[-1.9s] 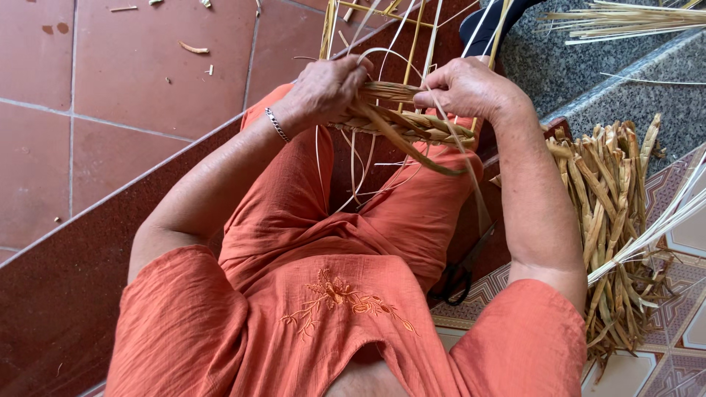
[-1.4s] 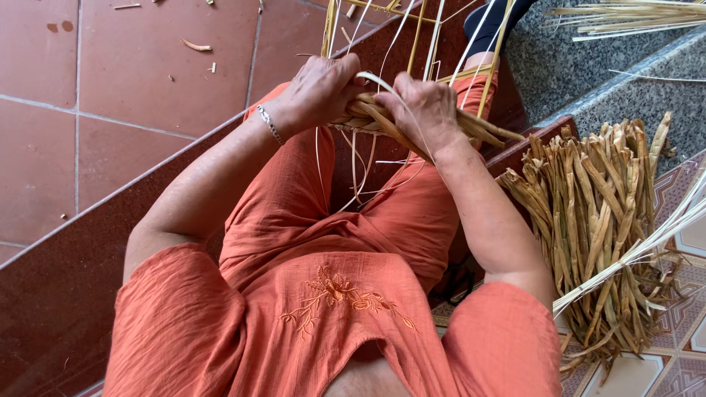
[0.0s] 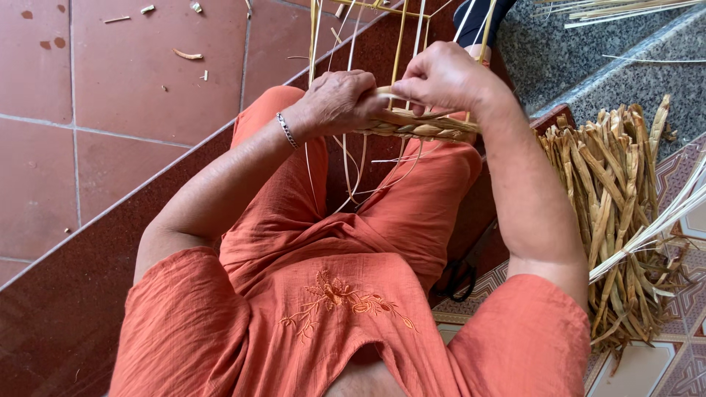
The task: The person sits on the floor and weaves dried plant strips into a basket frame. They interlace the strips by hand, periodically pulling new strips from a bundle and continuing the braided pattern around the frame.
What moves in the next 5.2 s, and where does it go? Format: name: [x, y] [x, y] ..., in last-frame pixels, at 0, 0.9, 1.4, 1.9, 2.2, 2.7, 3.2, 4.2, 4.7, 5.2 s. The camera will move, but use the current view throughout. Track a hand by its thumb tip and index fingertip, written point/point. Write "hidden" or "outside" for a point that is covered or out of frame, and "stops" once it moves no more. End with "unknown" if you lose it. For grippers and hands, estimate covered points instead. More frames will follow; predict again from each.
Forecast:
yellow wire basket frame with braided weave: [395, 94] [386, 96] [387, 96] [392, 96] [393, 96] [395, 75] [393, 72] [384, 89] [386, 92] [386, 96]
left hand: [384, 101]/[367, 98] [376, 85]/[359, 76] [358, 47]/[350, 46] [361, 80]/[379, 45] [391, 94]/[383, 92] [383, 78]/[379, 77] [393, 87]/[389, 93] [393, 76]/[369, 58] [389, 108]/[398, 92] [394, 107]/[390, 101]
right hand: [396, 91]/[407, 97] [382, 106]/[409, 110] [446, 130]/[469, 135] [420, 138]/[423, 129] [442, 39]/[447, 53] [395, 65]/[388, 61] [414, 80]/[409, 70] [549, 100]/[555, 87] [425, 120]/[435, 118] [430, 74]/[435, 76]

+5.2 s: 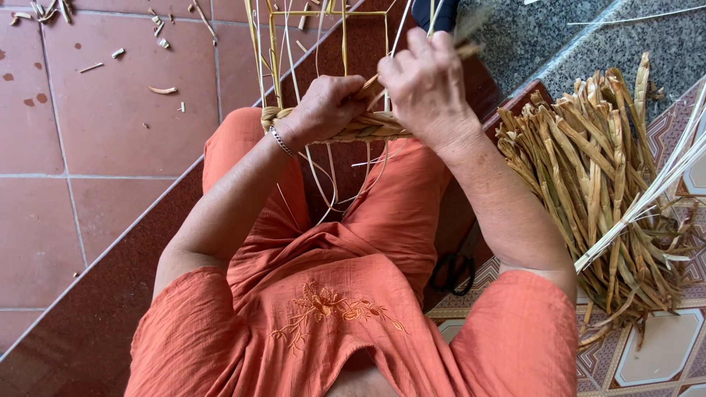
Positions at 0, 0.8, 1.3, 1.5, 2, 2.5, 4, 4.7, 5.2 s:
left hand: [365, 106]/[360, 101] [364, 117]/[363, 101] [354, 61]/[352, 58] [343, 46]/[340, 55] [365, 87]/[355, 28] [378, 77]/[388, 82] [380, 99]/[365, 98] [382, 38]/[377, 44] [394, 83]/[394, 77]
right hand: [389, 67]/[394, 69] [386, 96]/[404, 100] [438, 122]/[441, 130] [466, 120]/[471, 104] [389, 131]/[402, 104] [408, 105]/[421, 107] [406, 105]/[435, 112] [423, 128]/[422, 110] [424, 118]/[428, 104]

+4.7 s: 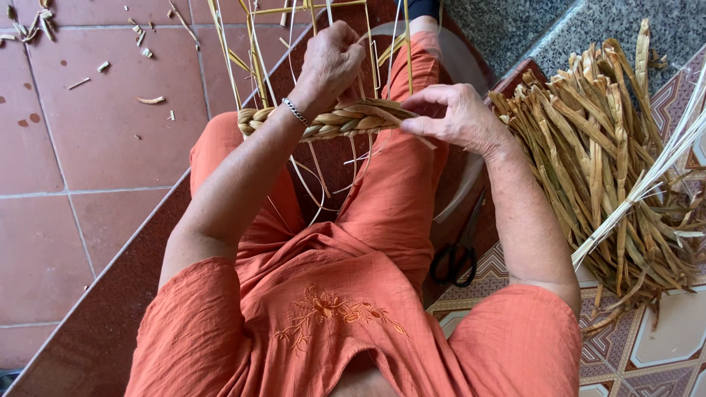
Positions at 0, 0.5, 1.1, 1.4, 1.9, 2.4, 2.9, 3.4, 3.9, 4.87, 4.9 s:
yellow wire basket frame with braided weave: [325, 97] [331, 93] [330, 96] [329, 94] [332, 94] [341, 98] [335, 112] [326, 101] [317, 104] [320, 110] [320, 110]
thick dried tan plant strip: hidden hidden hidden hidden hidden hidden hidden hidden [513, 163] [477, 149] [483, 148]
left hand: [360, 39]/[356, 45] [375, 83]/[374, 77] [371, 89]/[370, 79] [388, 91]/[383, 89] [391, 103]/[381, 96] [253, 58]/[245, 38] [249, 92]/[253, 90] [368, 122]/[374, 101] [376, 133]/[374, 119] [377, 117]/[380, 90] [376, 117]/[381, 82]
right hand: [406, 126]/[405, 107] [407, 115]/[409, 101] [403, 86]/[406, 63] [397, 92]/[400, 89] [408, 95]/[428, 102] [418, 104]/[423, 113] [414, 126]/[418, 135] [466, 137]/[468, 138] [500, 146]/[501, 145] [410, 133]/[424, 132] [415, 136]/[430, 136]

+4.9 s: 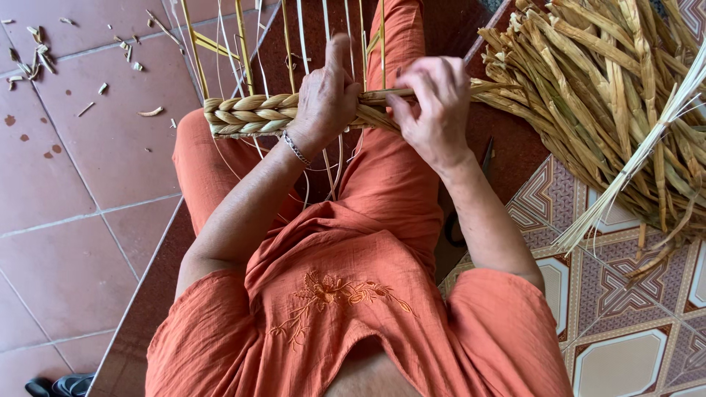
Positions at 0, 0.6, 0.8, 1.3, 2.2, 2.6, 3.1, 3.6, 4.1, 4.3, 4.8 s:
yellow wire basket frame with braided weave: [292, 90] [290, 87] [290, 88] [289, 93] [325, 65] [340, 73] [305, 62] stops
tied bundle of thin white strips: [662, 127] [662, 127] [662, 127] [662, 127] [648, 154] [633, 147] [564, 75] [522, 74] [520, 76] [522, 75] [527, 79]
thick dried tan plant strip: [469, 90] [415, 100] [410, 109] [431, 114] [422, 110] [434, 108] [439, 84] stops
left hand: [350, 85]/[345, 44] [367, 73]/[363, 78] [365, 74]/[362, 70] [386, 77]/[366, 91] [394, 61]/[383, 46] [431, 84]/[431, 84] [518, 49]/[519, 37] [513, 11]/[506, 14] [495, 5]/outside [475, 43]/outside [492, 1]/[496, 10]
right hand: [388, 94]/[402, 90] [407, 57]/[414, 34] [388, 73]/[383, 64] [406, 85]/[409, 93] [609, 174]/[633, 173] [587, 166]/[589, 168] [515, 176]/[521, 184] [494, 183]/[502, 187] stops

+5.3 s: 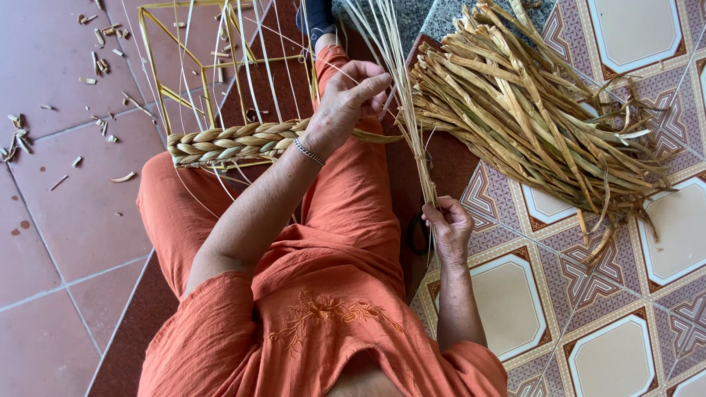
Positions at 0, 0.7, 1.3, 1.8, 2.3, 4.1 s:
tied bundle of thin white strips: [408, 116] [401, 117] [519, 108] [510, 121] stops
single thin white strip: [359, 83] [363, 75] [319, 50] [327, 74] [359, 80] [376, 83]
left hand: [382, 76]/[381, 74] [365, 78]/[367, 79] outside/[199, 7] [217, 18]/[236, 27] [207, 32]/[240, 32] [226, 201]/[232, 196]
right hand: [425, 206]/[432, 205] [442, 192]/[447, 190] [519, 198]/[523, 196] [405, 145]/[428, 101] [374, 56]/[349, 52] [601, 12]/[582, 9]

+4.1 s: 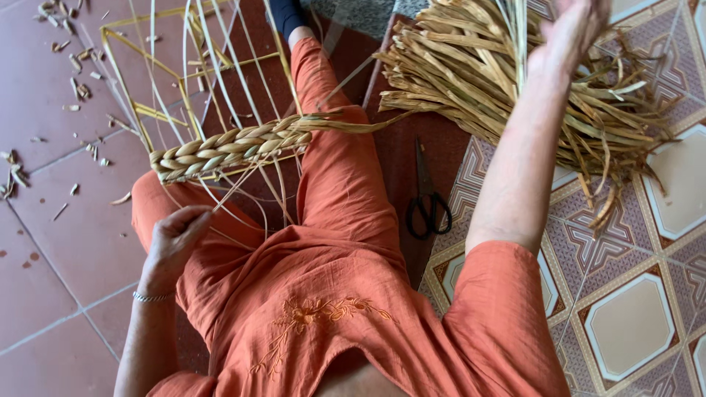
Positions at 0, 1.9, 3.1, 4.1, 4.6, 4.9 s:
yellow wire basket frame with braided weave: [221, 119] [221, 119] [220, 150] [223, 149] [231, 149] [231, 150]
thick dried tan plant strip: [364, 128] [364, 128] [304, 101] [332, 134] [328, 111] [356, 144]
single thin white strip: [347, 79] [332, 153] [313, 164] [338, 163] [314, 179] [319, 188]
left hand: [209, 218]/[215, 212] [301, 68]/[300, 86] [291, 132]/[288, 124] [310, 132]/[305, 128] [304, 135]/[300, 126] [304, 106]/[310, 101]
right hand: outside [333, 171]/[333, 151] [313, 170]/[312, 149] [337, 160]/[342, 140] [313, 170]/[308, 150] [313, 169]/[307, 151]

